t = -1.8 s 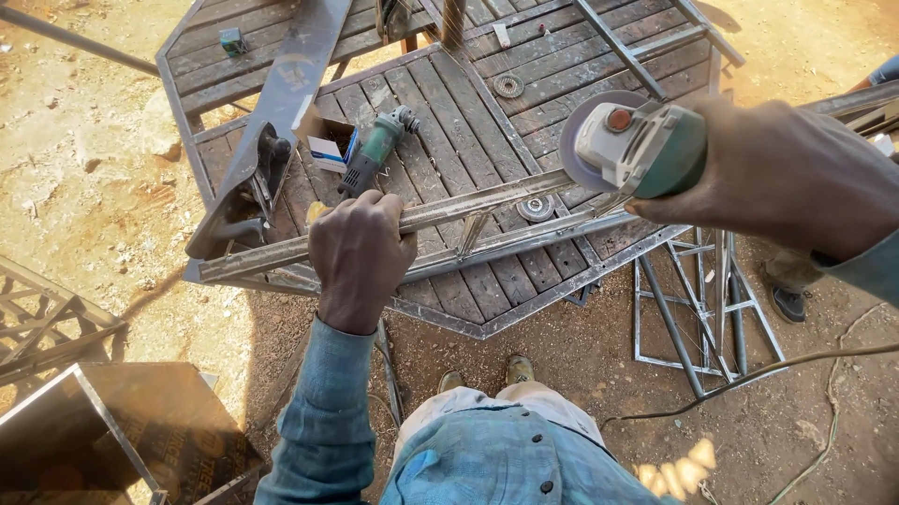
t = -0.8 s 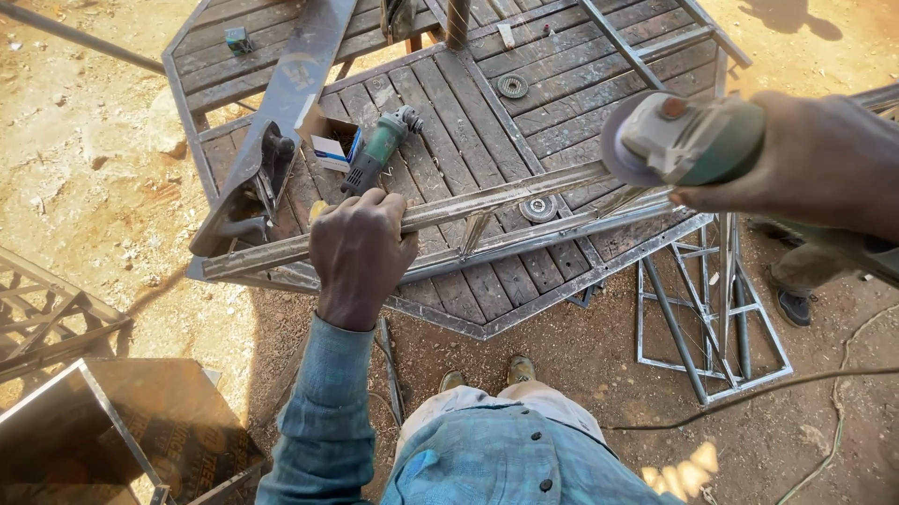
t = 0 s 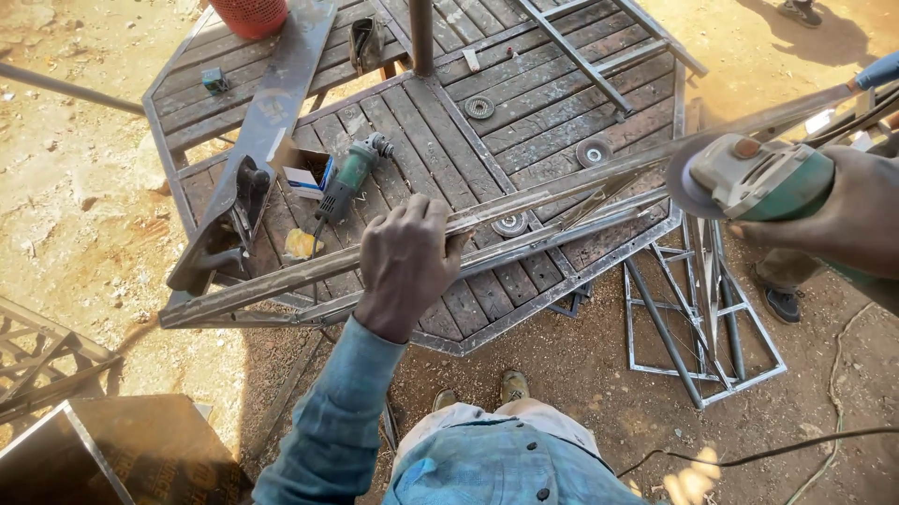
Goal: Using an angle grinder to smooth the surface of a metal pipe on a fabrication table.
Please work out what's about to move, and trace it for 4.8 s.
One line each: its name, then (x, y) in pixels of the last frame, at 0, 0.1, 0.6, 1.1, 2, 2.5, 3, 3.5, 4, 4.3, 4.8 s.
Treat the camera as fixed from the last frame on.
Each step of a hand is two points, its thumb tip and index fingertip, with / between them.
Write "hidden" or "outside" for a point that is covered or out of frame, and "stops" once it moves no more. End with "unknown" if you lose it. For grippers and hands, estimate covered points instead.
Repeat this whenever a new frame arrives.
green angle grinder with sanding disc: (780, 182) (796, 188) (782, 174) (753, 147) (673, 167) (651, 172) (585, 181) (554, 187) (602, 171) (543, 185) (577, 176)
long welded metal pipe frame: (541, 201) (539, 201) (503, 225) (478, 229) (450, 238) (442, 234) (441, 236) (438, 234) (446, 229) stops
left hand: (467, 223)/(440, 221) (462, 231)/(432, 230) (410, 264)/(372, 260) (412, 257)/(365, 272) (410, 254)/(370, 256) (403, 264)/(372, 231) (399, 264)/(367, 245) (398, 260)/(366, 242) (400, 260)/(368, 241) (401, 259)/(365, 249) (402, 253)/(365, 245)
right hand: (744, 243)/(782, 177) (751, 252)/(788, 178) (731, 235)/(746, 172) (706, 204)/(716, 144) (635, 224)/(688, 173) (614, 230)/(670, 184) (562, 247)/(604, 176) (541, 251)/(561, 162) (581, 235)/(647, 174) (527, 253)/(549, 182) (559, 241)/(599, 178)

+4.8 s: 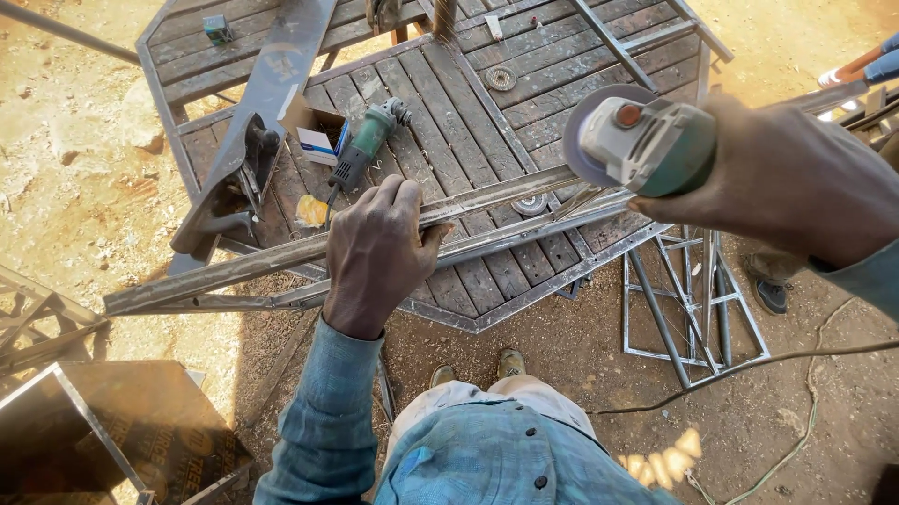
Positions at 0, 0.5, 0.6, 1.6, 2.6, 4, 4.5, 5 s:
green angle grinder with sanding disc: (666, 149) (777, 134) (789, 129) (712, 149) (795, 139) (855, 194) outside outside
long welded metal pipe frame: (503, 196) (517, 195) (521, 192) (512, 202) (540, 201) (586, 185) (588, 194) (591, 198)
left hand: (453, 223)/(417, 212) (445, 221)/(420, 212) (443, 221)/(419, 216) (440, 224)/(421, 216) (448, 228)/(428, 225) (446, 228)/(424, 228) (446, 232)/(428, 232) (446, 228)/(438, 227)
right hand: (641, 217)/(685, 152) (726, 191)/(775, 132) (739, 187)/(784, 128) (680, 214)/(740, 156) (756, 195)/(813, 147) (820, 235)/(860, 206) outside outside

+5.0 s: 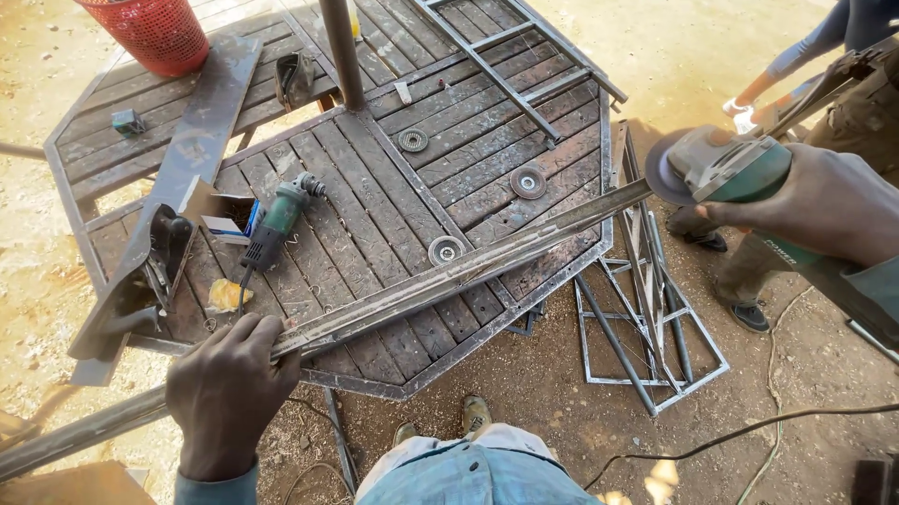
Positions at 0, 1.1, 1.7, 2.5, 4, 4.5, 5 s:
green angle grinder with sanding disc: (744, 170) (645, 211) (700, 182) (658, 199) (770, 161) (779, 155) (760, 154)
long welded metal pipe frame: (442, 282) (433, 288) (437, 284) (436, 280) (457, 272) (459, 263) (458, 259)
left hand: (287, 337)/(282, 335) (295, 336)/(284, 334) (298, 334)/(288, 328) (299, 333)/(284, 331) (297, 343)/(282, 322) (295, 344)/(276, 318) (296, 336)/(278, 316)
right hand: (700, 215)/(728, 185) (616, 267)/(642, 205) (663, 234)/(730, 182) (630, 253)/(661, 176) (723, 196)/(772, 166) (732, 188)/(779, 164) (715, 193)/(763, 154)

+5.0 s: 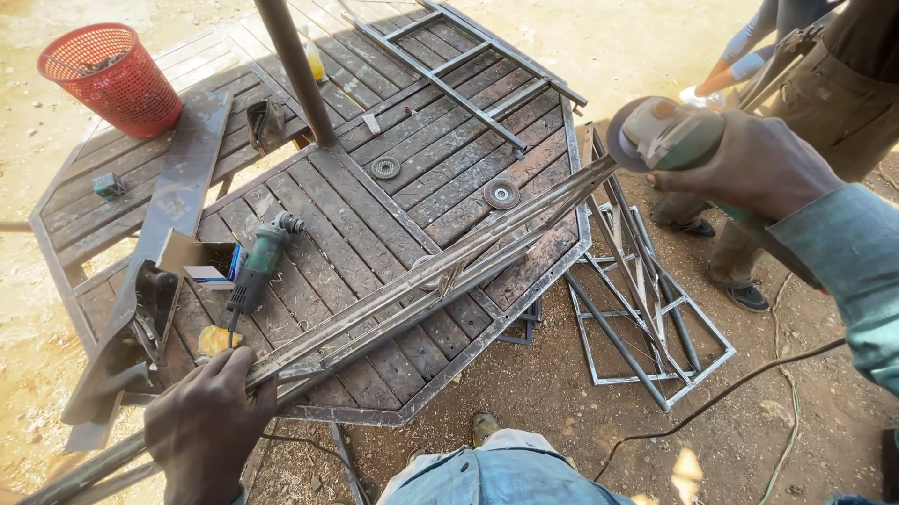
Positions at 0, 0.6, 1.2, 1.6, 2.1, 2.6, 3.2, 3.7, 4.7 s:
green angle grinder with sanding disc: (688, 140) (682, 143) (684, 141) (647, 161) (689, 142) (730, 169) (604, 328) (588, 319) (570, 343)
long welded metal pipe frame: (427, 276) (427, 276) (430, 272) (429, 275) (429, 276) (428, 286) (435, 290) (423, 266) (368, 325)
left hand: (272, 371)/(254, 354) (273, 373)/(255, 349) (278, 375)/(257, 355) (282, 374)/(260, 355) (284, 374)/(262, 362) (290, 376)/(271, 366) (283, 391)/(266, 385) (237, 399)/(209, 391) (221, 449)/(212, 446)
right hand: (652, 182)/(693, 140) (648, 182)/(681, 149) (650, 184)/(683, 156) (622, 207)/(647, 179) (654, 186)/(688, 150) (697, 204)/(711, 186) (576, 344)/(613, 339) (561, 338)/(595, 325) (544, 363)/(570, 347)

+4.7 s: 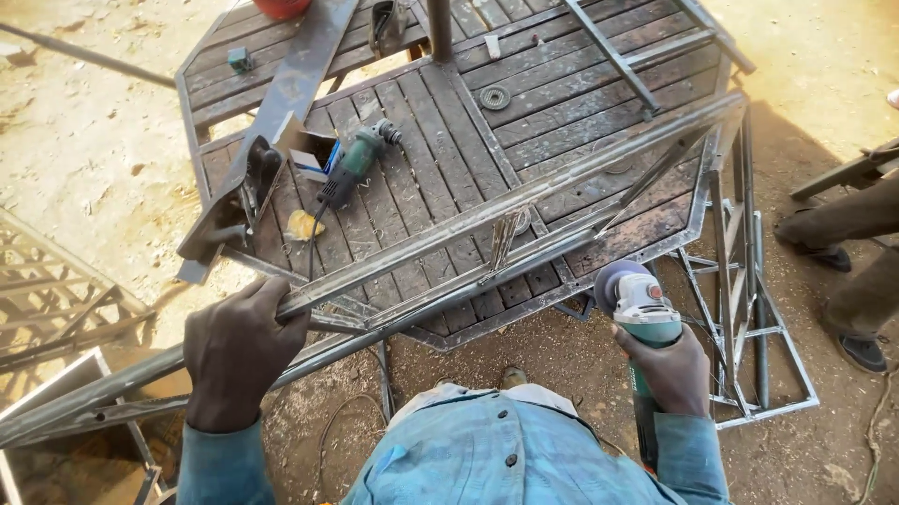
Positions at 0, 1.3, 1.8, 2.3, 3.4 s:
green angle grinder with sanding disc: (648, 323) (666, 202) (643, 261) (663, 350) (688, 374)
long welded metal pipe frame: (449, 238) (476, 250) (466, 280) (452, 273) (429, 292)
left hand: (297, 306)/(291, 301) (313, 331)/(292, 340) (302, 331)/(294, 336) (313, 333)/(254, 300) (126, 357)/(151, 357)
right hand: (612, 333)/(645, 328) (635, 216)/(698, 207) (607, 279)/(647, 265) (629, 360)/(652, 362) (653, 377)/(680, 389)

